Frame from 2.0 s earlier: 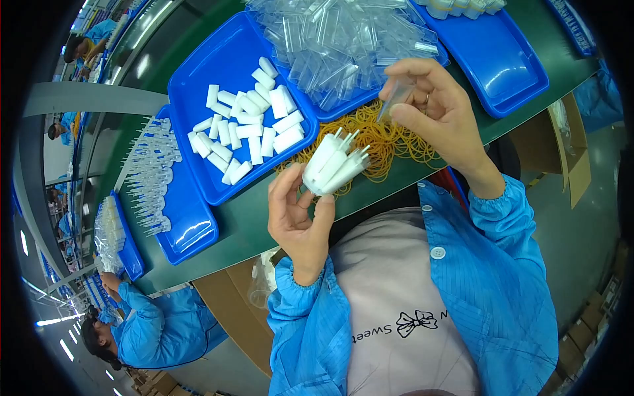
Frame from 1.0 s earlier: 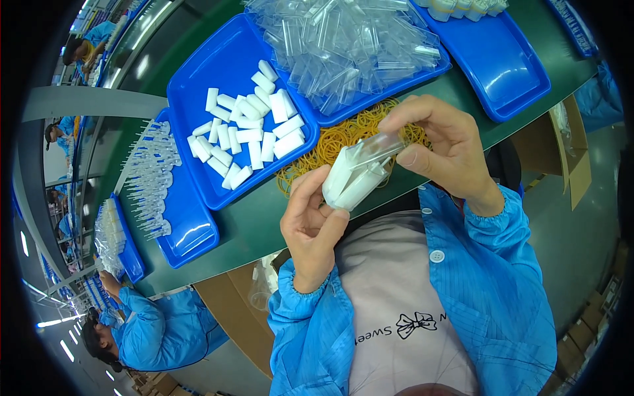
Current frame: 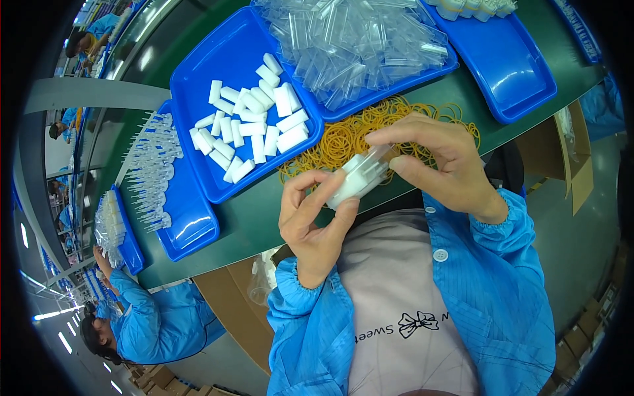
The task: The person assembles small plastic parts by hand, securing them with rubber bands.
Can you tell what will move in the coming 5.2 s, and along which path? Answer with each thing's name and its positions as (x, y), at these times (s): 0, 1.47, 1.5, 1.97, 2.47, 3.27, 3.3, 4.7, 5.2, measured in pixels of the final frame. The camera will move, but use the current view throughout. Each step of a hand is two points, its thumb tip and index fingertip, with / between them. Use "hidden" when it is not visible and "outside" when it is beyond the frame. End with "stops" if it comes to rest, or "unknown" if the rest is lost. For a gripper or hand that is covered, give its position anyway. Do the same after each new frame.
white pronged plastic assembly: (355, 181) (369, 170) (370, 171) (355, 165) (329, 168) (325, 167) (324, 168) (339, 185) (342, 185)
clear plastic sleeve: (371, 165) (371, 168) (372, 169) (358, 166) hidden hidden hidden hidden hidden
clear plastic sleeve: hidden hidden hidden hidden hidden (361, 91) (360, 102) (376, 154) (378, 157)
left hand: (353, 202)/(336, 173) (344, 177)/(366, 161) (344, 177)/(367, 159) (342, 179)/(352, 150) (321, 183)/(312, 148) (324, 193)/(288, 156) (326, 194)/(288, 157) (351, 213)/(312, 184) (352, 213)/(326, 184)
right hand: (398, 165)/(374, 138) (376, 189)/(362, 130) (376, 189)/(362, 132) (375, 190)/(357, 129) (382, 81)/(380, 54) (368, 88)/(358, 57) (370, 98)/(360, 65) (382, 175)/(389, 131) (377, 180)/(381, 137)

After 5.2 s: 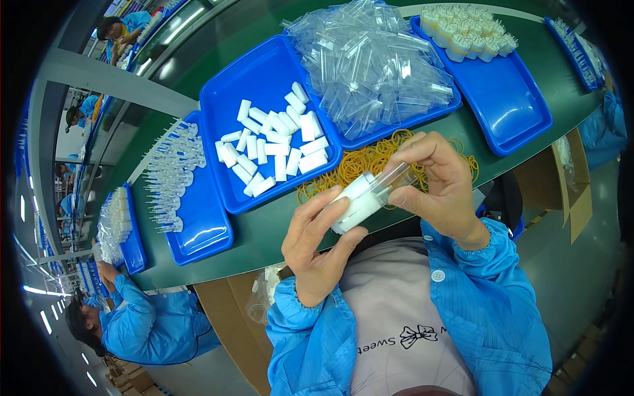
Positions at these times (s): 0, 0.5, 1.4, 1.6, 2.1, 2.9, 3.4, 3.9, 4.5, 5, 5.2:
white pronged plastic assembly: (357, 203) (374, 200) (369, 203) (365, 210) (367, 210) (516, 54) (515, 60) (515, 60) (522, 54) (510, 16) outside
clear plastic sleeve: (390, 179) (384, 166) (368, 198) hidden hidden hidden hidden hidden hidden hidden hidden
blue tray of white assemblies: (491, 87) (491, 87) (491, 87) (491, 87) (491, 87) (491, 87) (491, 87) (493, 86) (518, 83) (520, 44) outside
left hand: (364, 229)/(345, 201) (359, 200)/(377, 175) (356, 218)/(374, 188) (351, 220)/(365, 186) (354, 216)/(362, 180) (350, 233)/(349, 213) (352, 231)/(350, 215) (347, 230)/(348, 214) (332, 235)/(333, 218) (323, 222)/(323, 206) (326, 211)/(327, 196)
right hand: (388, 198)/(394, 163) (394, 190)/(390, 127) (371, 232)/(352, 157) (372, 234)/(351, 175) (374, 232)/(357, 183) (515, 61)/(523, 50) (539, 95)/(547, 76) (531, 123)/(527, 145) (547, 118)/(545, 115) (550, 75)/(556, 72) (524, 22)/(528, 18)

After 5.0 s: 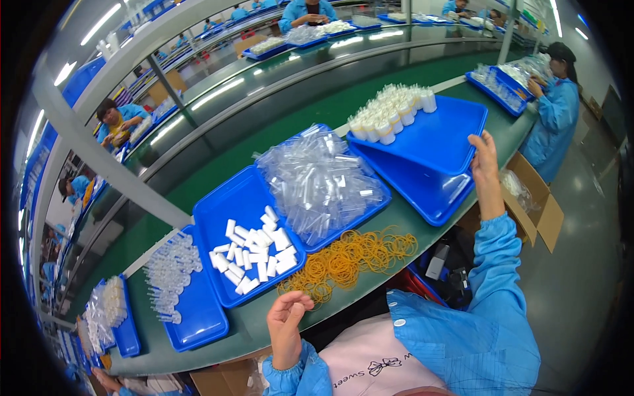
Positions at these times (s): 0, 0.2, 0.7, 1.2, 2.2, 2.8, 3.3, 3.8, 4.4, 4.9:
white pronged plastic assembly: (428, 100) (402, 74) (306, 84) (293, 86) (293, 86) hidden hidden hidden hidden hidden
blue tray of white assemblies: (426, 131) (388, 99) (292, 97) (223, 180) stops
round plastic base with prongs: hidden hidden hidden hidden hidden hidden (188, 243) (189, 268) (303, 309) (314, 312)
white oblong piece: hidden hidden hidden hidden hidden hidden hidden (215, 227) (324, 264) (322, 286)
left hand: (299, 304)/(298, 293) (300, 295)/(300, 286) (289, 299)/(286, 287) (287, 293)/(286, 283) (253, 300)/(244, 289) (203, 265)/(200, 261) (199, 257)/(190, 250) (195, 279)/(187, 272) (296, 323)/(292, 321) (304, 326)/(302, 322)
right hand: (469, 135)/(475, 128) (440, 99)/(445, 92) (340, 82)/(342, 77) (344, 71)/(345, 78) (330, 60)/(328, 58) (230, 226)/(216, 214) (233, 228)/(228, 228) (220, 229)/(211, 227) (327, 250)/(323, 255) (322, 271)/(320, 274)

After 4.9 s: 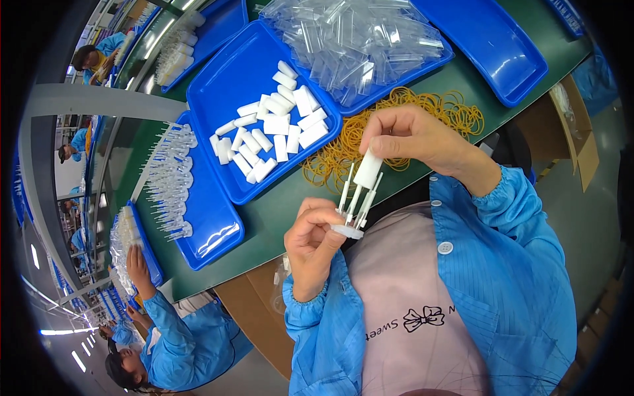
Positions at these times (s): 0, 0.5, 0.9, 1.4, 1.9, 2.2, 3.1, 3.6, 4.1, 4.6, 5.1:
round plastic base with prongs: (355, 206) (353, 212) (353, 209) (330, 194) (309, 189) (308, 183) (316, 189) (317, 191) (320, 198) (299, 178) (304, 178)
white oblong piece: (369, 168) (365, 193) (354, 211) (333, 189) (314, 184) (313, 178) (325, 185) (327, 186) (331, 196) hidden hidden
white oblong piece: hidden hidden hidden hidden (287, 111) (286, 126) (306, 158) (313, 185) (316, 198) (296, 174) (303, 172)
left hand: (343, 228)/(339, 223) (348, 235)/(337, 226) (347, 229)/(336, 220) (326, 216)/(314, 210) (307, 212)/(292, 203) (309, 209)/(293, 197) (324, 213)/(310, 203) (328, 212)/(272, 188) (332, 215)/(267, 199) (308, 197)/(289, 191) (302, 200)/(288, 188)
right hand: (371, 146)/(365, 150) (371, 182)/(370, 178) (358, 205)/(357, 197) (295, 111)/(300, 92) (266, 102)/(281, 107) (259, 105)/(279, 128) (300, 152)/(301, 156) (308, 176)/(314, 176) (310, 192)/(316, 192) (305, 113)/(299, 108) (290, 109)/(294, 107)

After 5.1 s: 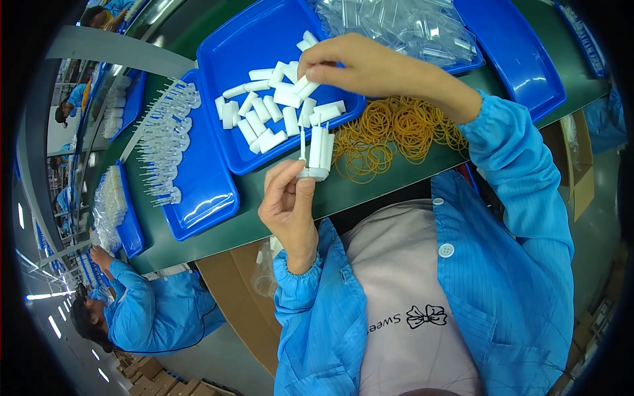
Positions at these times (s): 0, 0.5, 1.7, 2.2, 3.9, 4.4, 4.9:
round plastic base with prongs: (317, 153) (328, 158) (316, 152) (304, 152) (289, 155) (301, 156) (308, 160)
white oblong piece: (306, 85) (323, 118) (309, 148) hidden hidden hidden hidden
white oblong piece: hidden hidden hidden hidden (283, 101) (285, 112) (305, 153)
left hand: (311, 177)/(298, 161) (317, 182)/(313, 169) (313, 177)/(299, 164) (305, 176)/(294, 162) (282, 177)/(275, 167) (294, 179)/(293, 168) (302, 187)/(297, 175)
right hand: (314, 79)/(317, 78) (319, 107)/(320, 105) (288, 82)/(288, 67) (286, 82)/(285, 76) (292, 101)/(285, 93) (297, 110)/(279, 107) (288, 140)/(291, 139)

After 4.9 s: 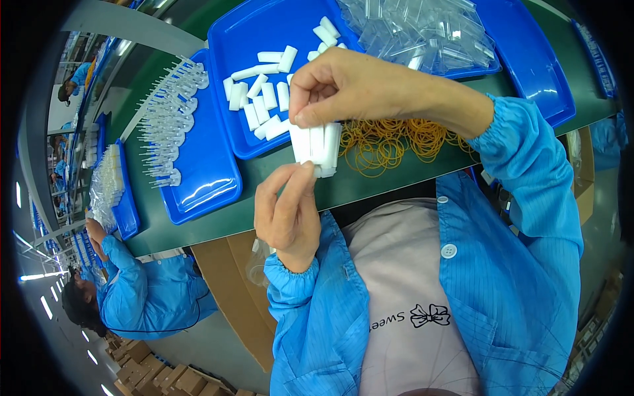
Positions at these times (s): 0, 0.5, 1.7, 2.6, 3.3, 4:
round plastic base with prongs: (317, 149) (333, 153) (342, 165) (376, 155) (383, 166) (383, 167)
white oblong piece: (315, 142) (330, 153) hidden hidden hidden hidden
clear plastic sleeve: hidden hidden hidden (435, 134) (427, 153) (430, 148)
left hand: (308, 176)/(305, 163) (345, 169)/(288, 126) (353, 179)/(340, 134) (378, 175)/(347, 128) (382, 187)/(356, 134) (372, 187)/(344, 139)
right hand: (299, 127)/(302, 126) (323, 139)/(325, 133) (443, 68)/(446, 47) (449, 138)/(451, 98) (440, 166)/(445, 131) (442, 159)/(443, 129)

